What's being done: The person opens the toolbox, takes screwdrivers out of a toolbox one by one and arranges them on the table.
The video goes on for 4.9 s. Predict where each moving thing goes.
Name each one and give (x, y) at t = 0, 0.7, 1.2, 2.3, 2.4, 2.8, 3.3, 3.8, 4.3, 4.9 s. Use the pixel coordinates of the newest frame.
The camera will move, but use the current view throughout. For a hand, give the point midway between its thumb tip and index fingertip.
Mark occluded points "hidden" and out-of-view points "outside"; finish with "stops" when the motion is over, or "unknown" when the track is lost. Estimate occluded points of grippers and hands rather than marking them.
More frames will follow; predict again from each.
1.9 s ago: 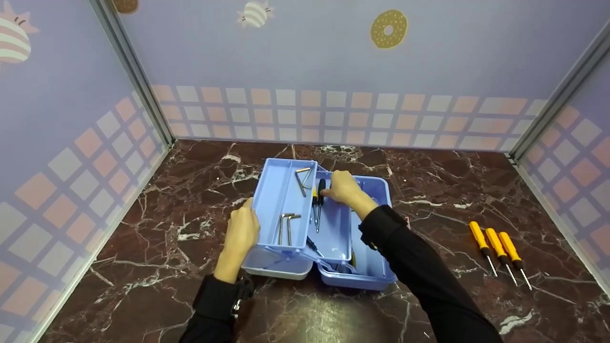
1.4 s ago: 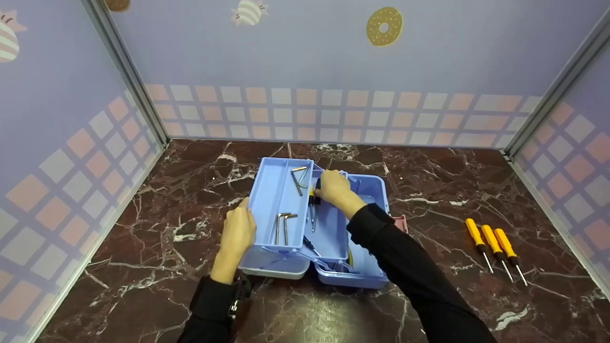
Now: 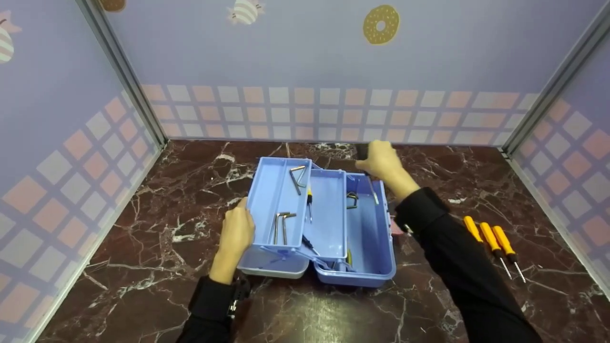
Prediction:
black-handled screwdriver: (368, 172) (449, 210) (462, 230) (463, 239) stops
right hand: (360, 160) (441, 198) (453, 218) (453, 215) (451, 209) (407, 192) (346, 186) (315, 191) (310, 188) (316, 190)

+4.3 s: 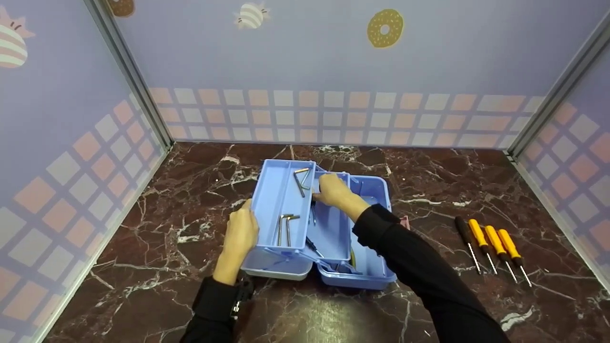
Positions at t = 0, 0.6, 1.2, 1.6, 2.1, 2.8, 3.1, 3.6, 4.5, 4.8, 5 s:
yellow-handled screwdriver: (314, 203) (325, 200) (338, 191) (378, 187) (437, 209) (451, 237) stops
right hand: (314, 190) (320, 192) (333, 189) (373, 187) (433, 206) (449, 231) (451, 234) (453, 236) (407, 204) (369, 196) (347, 196)

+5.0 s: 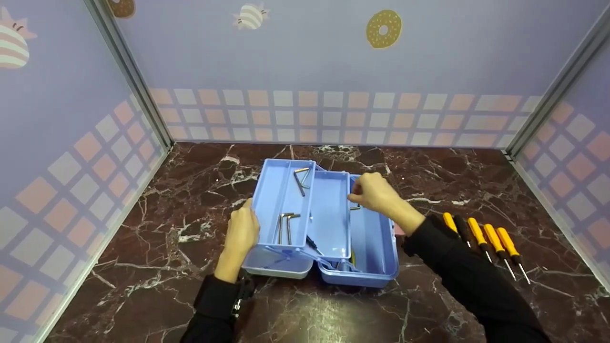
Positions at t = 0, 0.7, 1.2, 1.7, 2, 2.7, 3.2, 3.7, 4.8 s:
yellow-handled screwdriver: hidden hidden hidden (320, 213) (322, 221) (322, 220) (322, 218) (360, 201) (443, 229)
right hand: (347, 194) (313, 212) (316, 210) (325, 217) (329, 224) (313, 211) (318, 212) (357, 203) (439, 224)

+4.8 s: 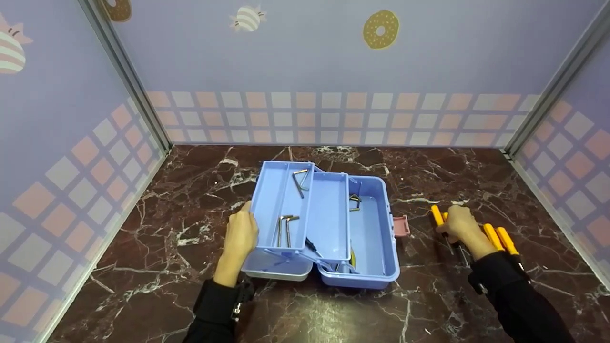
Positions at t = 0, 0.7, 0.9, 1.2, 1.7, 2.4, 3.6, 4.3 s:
black-handled screwdriver: (315, 251) (315, 251) (315, 251) (315, 251) (315, 251) (315, 251) (321, 242) (356, 219)
right hand: (439, 225) (440, 232) (441, 233) (438, 228) (393, 209) (317, 233) (318, 234) (355, 221)

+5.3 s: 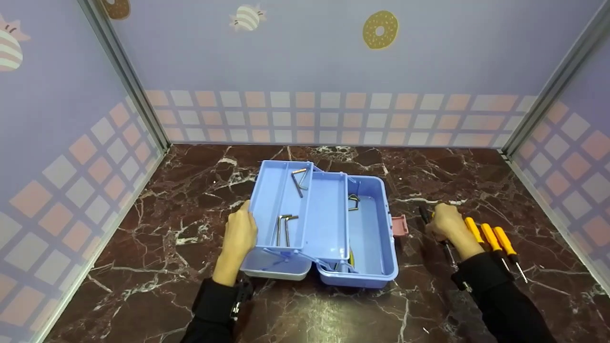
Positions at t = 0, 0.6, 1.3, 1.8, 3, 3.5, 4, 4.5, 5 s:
blue toolbox with white lid: (319, 225) (320, 225) (320, 225) (320, 225) (320, 225) (320, 225) (321, 220) (334, 216) (342, 215)
left hand: (248, 203) (248, 204) (247, 202) (248, 203) (234, 245) (237, 251) (239, 229) (306, 214) (345, 220)
right hand: (428, 224) (427, 226) (411, 228) (383, 247) (384, 248) (385, 248) (385, 248) (385, 247) (389, 223)

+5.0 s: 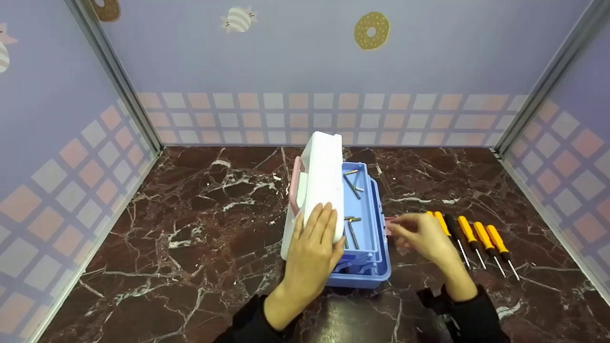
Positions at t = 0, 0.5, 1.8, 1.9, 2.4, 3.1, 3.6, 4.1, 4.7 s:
blue toolbox with white lid: (334, 215) (336, 215) (351, 224) stops
left hand: (337, 220) (355, 228) (318, 210) stops
right hand: (382, 223) (351, 193) (383, 228) (383, 231) (399, 212) (390, 216) (383, 213) (384, 209) (382, 216)

